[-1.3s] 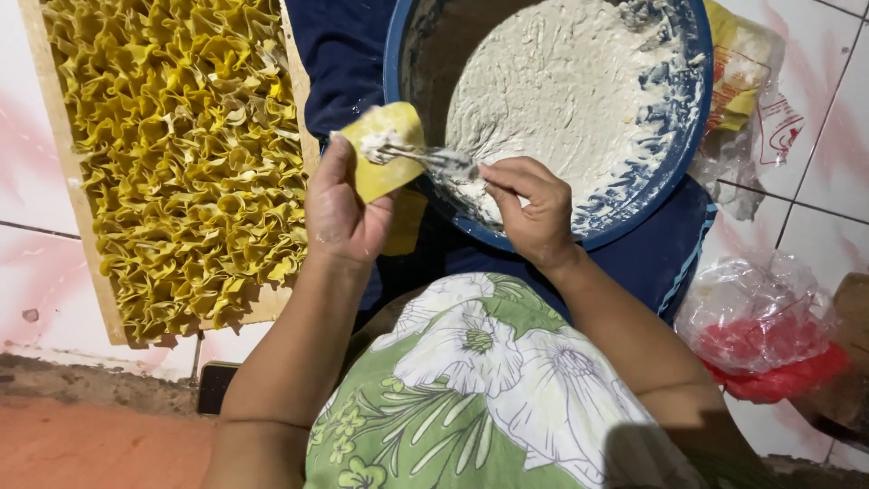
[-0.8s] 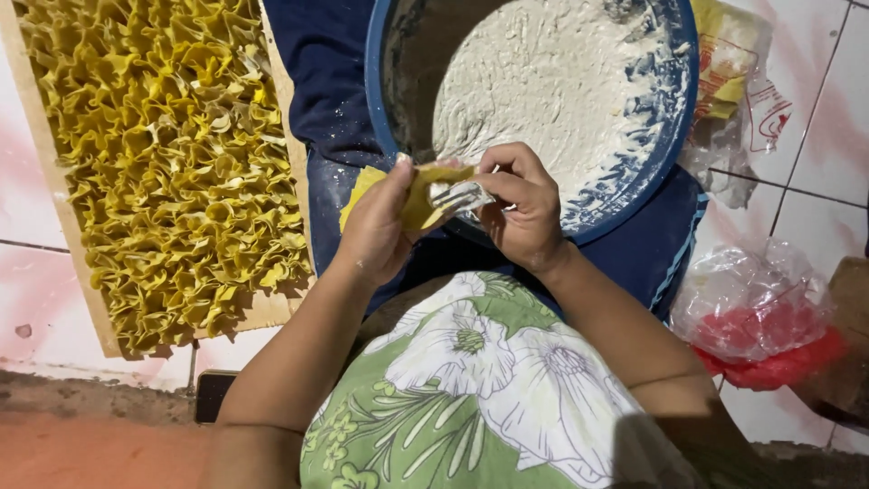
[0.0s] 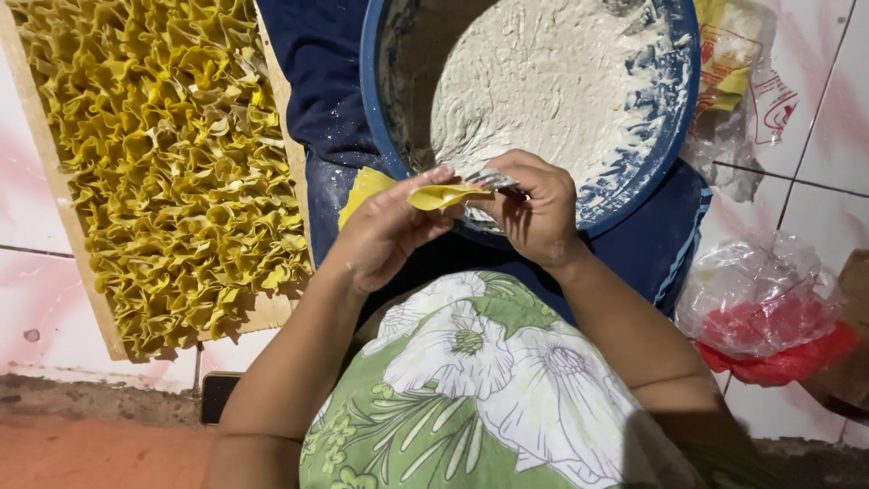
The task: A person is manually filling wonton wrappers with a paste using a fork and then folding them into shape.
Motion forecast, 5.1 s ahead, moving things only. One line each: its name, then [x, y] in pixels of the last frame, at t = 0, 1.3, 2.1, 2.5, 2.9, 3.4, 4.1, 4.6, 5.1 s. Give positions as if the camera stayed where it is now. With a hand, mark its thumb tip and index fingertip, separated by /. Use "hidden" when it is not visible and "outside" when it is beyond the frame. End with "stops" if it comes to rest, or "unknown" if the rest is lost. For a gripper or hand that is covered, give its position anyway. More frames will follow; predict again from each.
metal fork: [493, 181] [471, 206] [499, 162] [484, 163] [477, 163] [453, 174] [472, 158] [467, 160] [474, 150]
yellow wonton wrapper: [443, 197] [442, 208] [446, 201] [449, 198] [458, 192] [439, 196] [240, 298] [231, 300] hidden
left hand: [418, 188]/[445, 171] [447, 201]/[445, 188] [432, 197]/[434, 183] [442, 196]/[438, 179] [451, 202]/[451, 169] [442, 205]/[430, 172] [260, 291]/[250, 289] [262, 307]/[254, 307] [269, 282]/[257, 281]
right hand: [461, 192]/[475, 184] [443, 213]/[448, 183] [467, 186]/[469, 183] [458, 201]/[461, 183] [474, 189]/[466, 175] [455, 185]/[448, 183] [464, 171]/[463, 186] [463, 176]/[462, 185] [500, 169]/[489, 159]

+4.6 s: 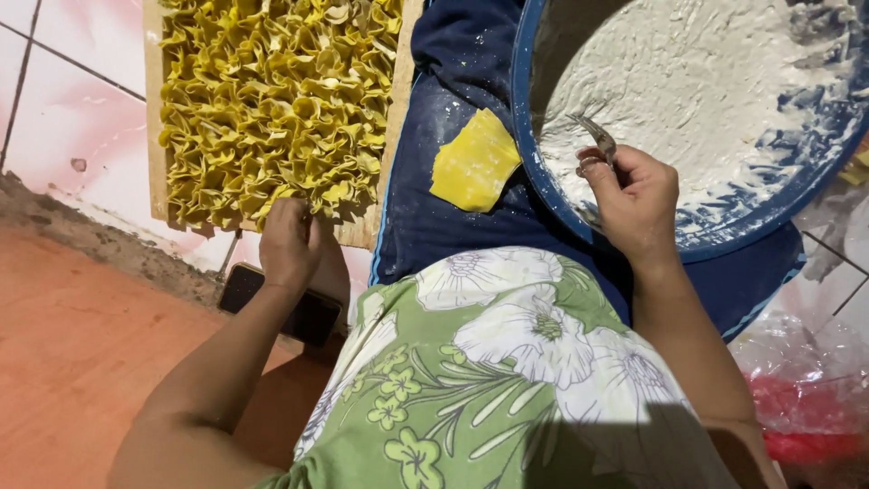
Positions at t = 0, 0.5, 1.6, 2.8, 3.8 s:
metal fork: [600, 140] [594, 133] [561, 143] [550, 130] [588, 160]
yellow wonton wrapper: [474, 162] [474, 162] [453, 163] [510, 124] [528, 136]
left hand: [314, 218]/[307, 215] [334, 196]/[325, 191] [447, 153]/[450, 161] [485, 102]/[507, 95] [497, 96]/[539, 105]
right hand: [587, 156]/[583, 164] [615, 162]/[605, 148] [578, 162]/[565, 158] [569, 151]/[573, 136] [566, 163]/[579, 138]

